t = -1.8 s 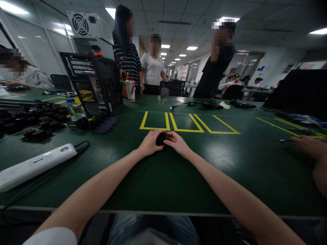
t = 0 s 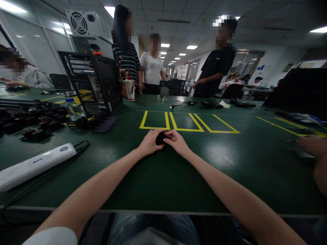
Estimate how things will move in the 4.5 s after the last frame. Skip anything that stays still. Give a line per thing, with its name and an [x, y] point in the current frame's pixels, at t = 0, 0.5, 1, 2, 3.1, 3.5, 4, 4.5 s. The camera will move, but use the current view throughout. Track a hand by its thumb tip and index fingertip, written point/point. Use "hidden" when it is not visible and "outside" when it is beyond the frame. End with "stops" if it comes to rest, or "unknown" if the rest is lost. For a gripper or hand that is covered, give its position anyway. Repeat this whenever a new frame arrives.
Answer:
stack of small black plastic parts: [160, 139] [161, 139] [161, 139] [161, 138] [161, 138] [161, 139] [163, 137] [167, 135]
right hand: [166, 140]/[166, 135] [165, 141]/[165, 135] [165, 142]/[165, 135] [165, 142]/[166, 135] [165, 143]/[165, 134] [166, 141]/[165, 134] [168, 144]/[168, 136] [172, 142]/[173, 134]

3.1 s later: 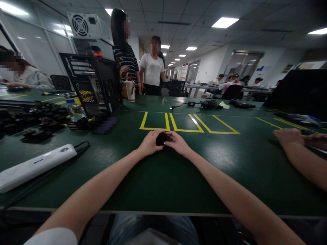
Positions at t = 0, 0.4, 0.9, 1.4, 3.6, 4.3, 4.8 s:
stack of small black plastic parts: [161, 139] [161, 139] [163, 137] [167, 135] hidden [163, 139] [163, 139]
left hand: [163, 146]/[166, 132] [163, 146]/[166, 132] [163, 142]/[162, 130] [169, 138]/[166, 128] unknown
right hand: [165, 144]/[165, 135] [166, 142]/[165, 135] [168, 145]/[168, 137] [172, 142]/[172, 135] [192, 167]/[188, 161] [168, 137]/[166, 132] [167, 143]/[166, 135]

